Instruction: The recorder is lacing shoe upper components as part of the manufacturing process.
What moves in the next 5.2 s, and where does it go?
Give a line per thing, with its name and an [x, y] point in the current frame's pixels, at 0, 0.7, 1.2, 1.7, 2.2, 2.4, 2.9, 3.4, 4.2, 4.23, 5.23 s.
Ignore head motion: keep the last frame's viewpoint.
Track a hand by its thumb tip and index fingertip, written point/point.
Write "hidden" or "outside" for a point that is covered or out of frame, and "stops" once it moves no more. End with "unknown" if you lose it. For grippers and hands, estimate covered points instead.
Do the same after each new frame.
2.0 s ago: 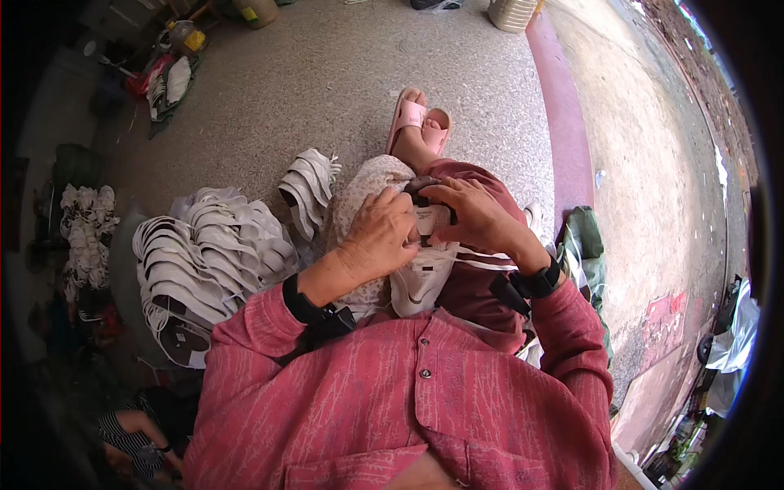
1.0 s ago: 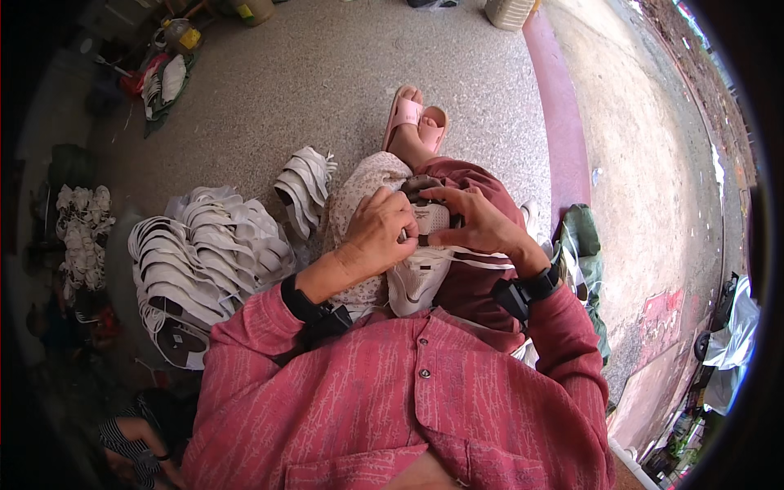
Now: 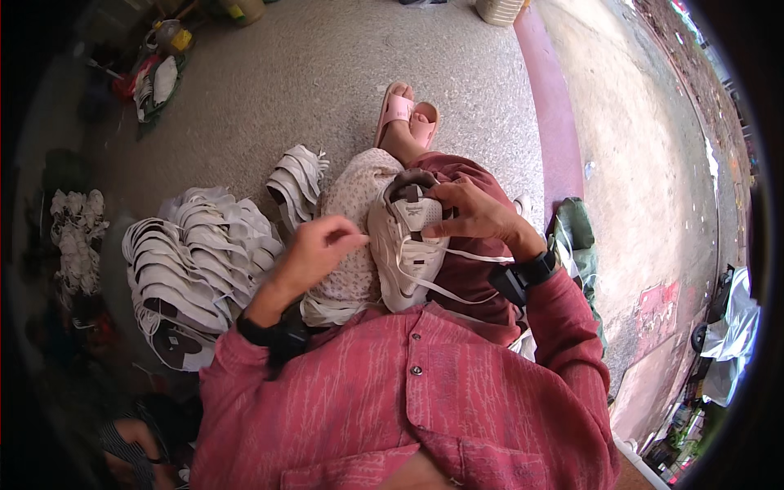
white flat shoelace: [410, 272] [405, 250] [388, 225] [435, 243] [435, 243] [435, 243] [448, 246] [446, 257] [322, 215] [320, 216] [399, 258]
left hand: [358, 242]/[352, 238] [392, 213]/[396, 205] [372, 187]/[366, 172] [403, 226]/[405, 198] [397, 228]/[401, 195] [394, 228]/[397, 195] [440, 254]/[442, 239] [431, 258]/[437, 246] [167, 161]/[181, 193] [138, 160]/[148, 196] [408, 234]/[407, 231]
right hand: [432, 232]/[427, 206] [429, 234]/[430, 217] [424, 237]/[421, 221] [429, 219]/[422, 210] [426, 217]/[419, 210] [422, 216]/[415, 206] [426, 213]/[418, 208] [425, 213]/[418, 207] [426, 217]/[420, 211] stops

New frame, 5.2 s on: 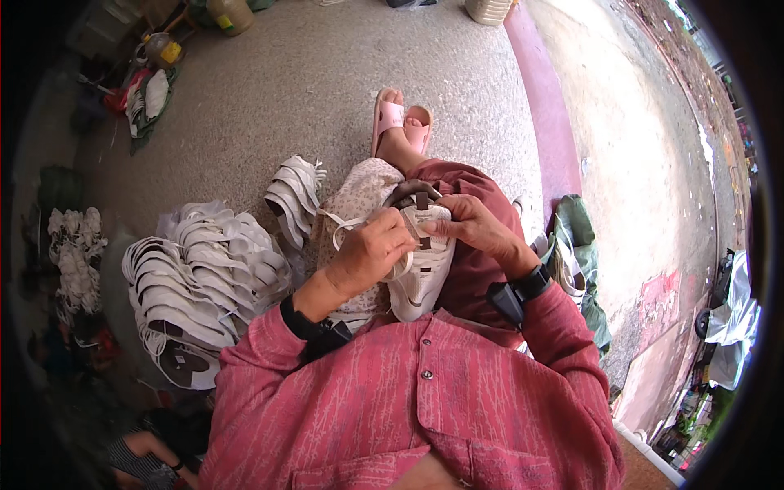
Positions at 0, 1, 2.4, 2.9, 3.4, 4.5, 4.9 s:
white flat shoelace: [402, 267] [399, 270] [422, 255] [495, 245] [461, 242] [455, 236] [446, 231]
left hand: [411, 245]/[410, 242] [414, 245]/[410, 243] [410, 243]/[412, 214] [413, 231]/[413, 215] [383, 253]/[376, 249] [404, 244]/[396, 242] [408, 252]/[404, 248]
right hand: [427, 229]/[419, 225] [438, 246]/[423, 225] [434, 247]/[432, 241] [644, 227]/[643, 239] [604, 229]/[599, 214] [482, 223]/[467, 228] [482, 204]/[464, 211]

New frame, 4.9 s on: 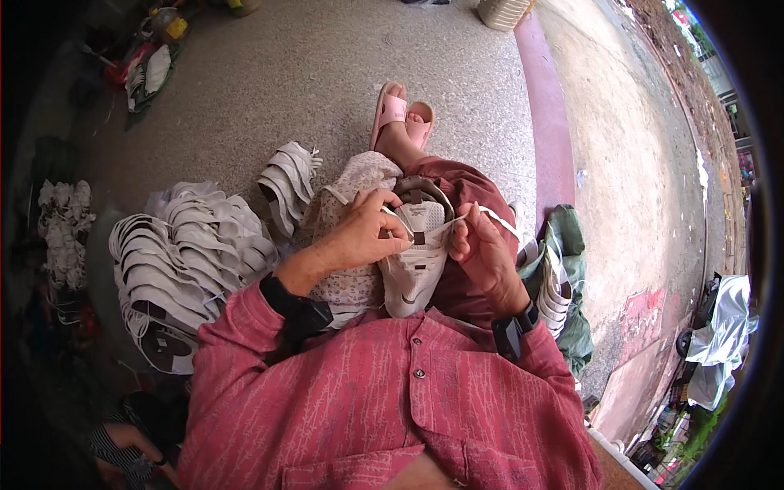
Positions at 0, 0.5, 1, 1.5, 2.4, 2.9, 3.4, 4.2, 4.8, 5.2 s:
white flat shoelace: [441, 229] [458, 240] [444, 240] [447, 242] [443, 246] [433, 246] [437, 245] [362, 168] [420, 223] [432, 230]
left hand: [403, 247]/[399, 243] [403, 238]/[394, 233] [376, 229]/[374, 210] [347, 247]/[348, 235] [433, 234]/[432, 226] [425, 234]/[425, 229] [430, 235]/[430, 227] [253, 78]/[251, 81] [396, 203]/[400, 186] [428, 230]/[432, 216]
right hand: [481, 206]/[462, 211] [443, 273]/[441, 284] [540, 228]/[537, 229] [571, 242]/[566, 235] [467, 246]/[461, 241] [444, 251]/[440, 244] [451, 242]/[446, 239] [441, 243]/[431, 222] [461, 237]/[455, 244] [452, 243]/[454, 235]

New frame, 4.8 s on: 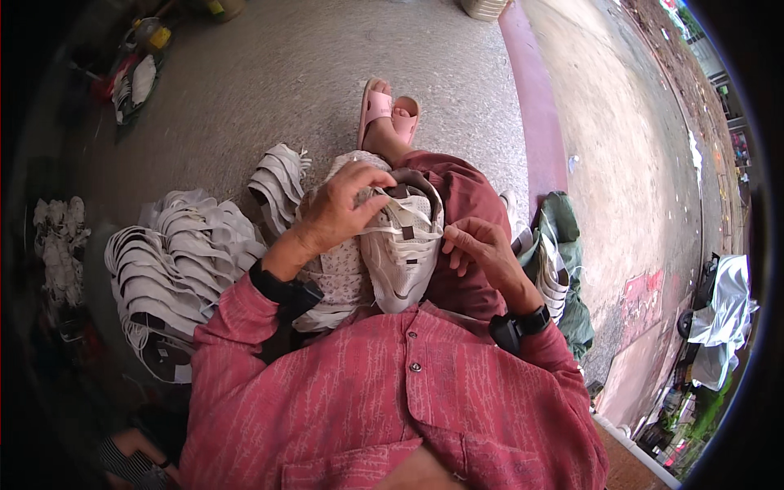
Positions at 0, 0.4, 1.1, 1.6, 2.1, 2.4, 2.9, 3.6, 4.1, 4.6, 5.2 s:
white flat shoelace: [410, 218] [422, 225] [405, 234] [408, 245] [411, 245] [413, 245] [414, 242] [371, 230] [388, 234] [314, 232] [336, 240]
left hand: [384, 200]/[388, 182] [419, 225]/[422, 210] [410, 181]/[409, 195] [393, 220]/[405, 196] [422, 219]/[414, 209] [428, 212]/[415, 209] [420, 215]/[411, 218] [360, 244]/[361, 253] [290, 223]/[313, 235] [150, 253]/[161, 248] [258, 223]/[269, 198]
right hand: [452, 231]/[447, 238] [443, 237]/[446, 229] [450, 233]/[442, 240] [443, 229]/[439, 223] [460, 231]/[454, 221] [456, 248]/[439, 235] [441, 238]/[452, 238] [416, 218]/[419, 205] [590, 217]/[587, 239] [439, 228]/[435, 220] [404, 243]/[405, 226]

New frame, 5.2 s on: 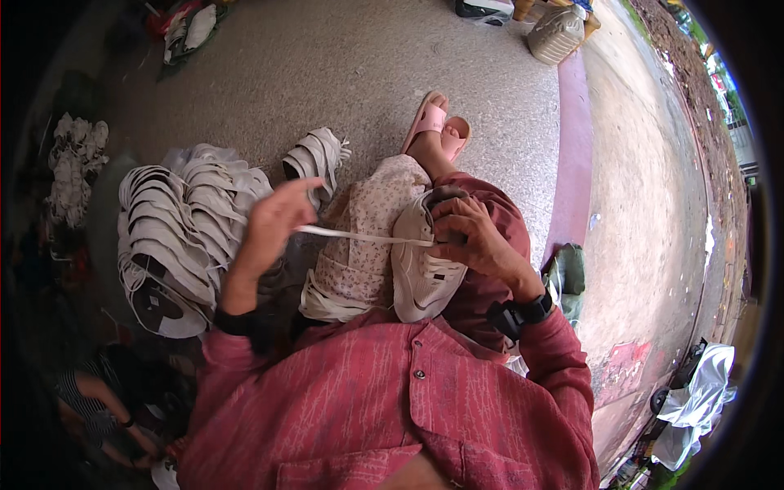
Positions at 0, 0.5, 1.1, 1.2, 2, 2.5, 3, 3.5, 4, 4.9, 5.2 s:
white sneaker upper with brown lining: [428, 254] [429, 256] [431, 263] [434, 263] [416, 253] [404, 247] [401, 248] [440, 253] stops
white flat shoelace: [368, 236] [423, 245] [417, 248] [419, 247] [407, 241] [465, 244] [434, 241] [479, 218] [456, 225] [447, 239] [453, 232]
left hand: [301, 199]/[317, 178] [413, 243]/[406, 242] [416, 232]/[419, 204] [411, 249]/[423, 220] [402, 243]/[403, 229] [401, 233]/[397, 230] [370, 244]/[363, 237] [416, 262]/[411, 254] [415, 260]/[434, 224] [407, 220]/[423, 208] [433, 220]/[441, 203]
right hand: [436, 256]/[440, 241] [439, 246]/[437, 239] [428, 246]/[426, 240] [428, 244]/[427, 239] [409, 211]/[405, 203] [396, 200]/[393, 191] [494, 186]/[485, 184] [586, 176]/[585, 173] [547, 173]/[550, 161] [458, 229]/[452, 225] [480, 204]/[475, 208]

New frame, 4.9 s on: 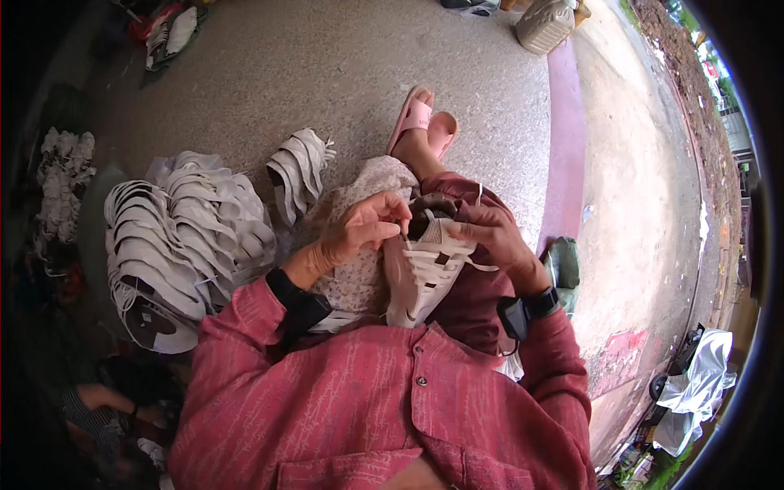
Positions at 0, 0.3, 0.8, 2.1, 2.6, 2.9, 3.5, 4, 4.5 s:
white flat shoelace: [435, 247] [441, 241] [458, 249] [452, 229] [484, 227] [432, 274] [425, 243] [450, 250] [438, 251]
left hand: [393, 230]/[409, 215] [420, 229]/[427, 210] [440, 252]/[434, 237] [447, 259]/[454, 212] [435, 227]/[459, 229] [362, 131]/[435, 155] [274, 224]/[287, 200] [419, 247]/[427, 229] [416, 237]/[409, 229]
right hand: [446, 236]/[439, 232] [469, 209]/[464, 213] [470, 271]/[475, 269] [495, 194]/[481, 199] [500, 250]/[473, 263] [450, 377]/[439, 371] [562, 231]/[548, 225] [543, 228]/[535, 223] [473, 259]/[469, 261]

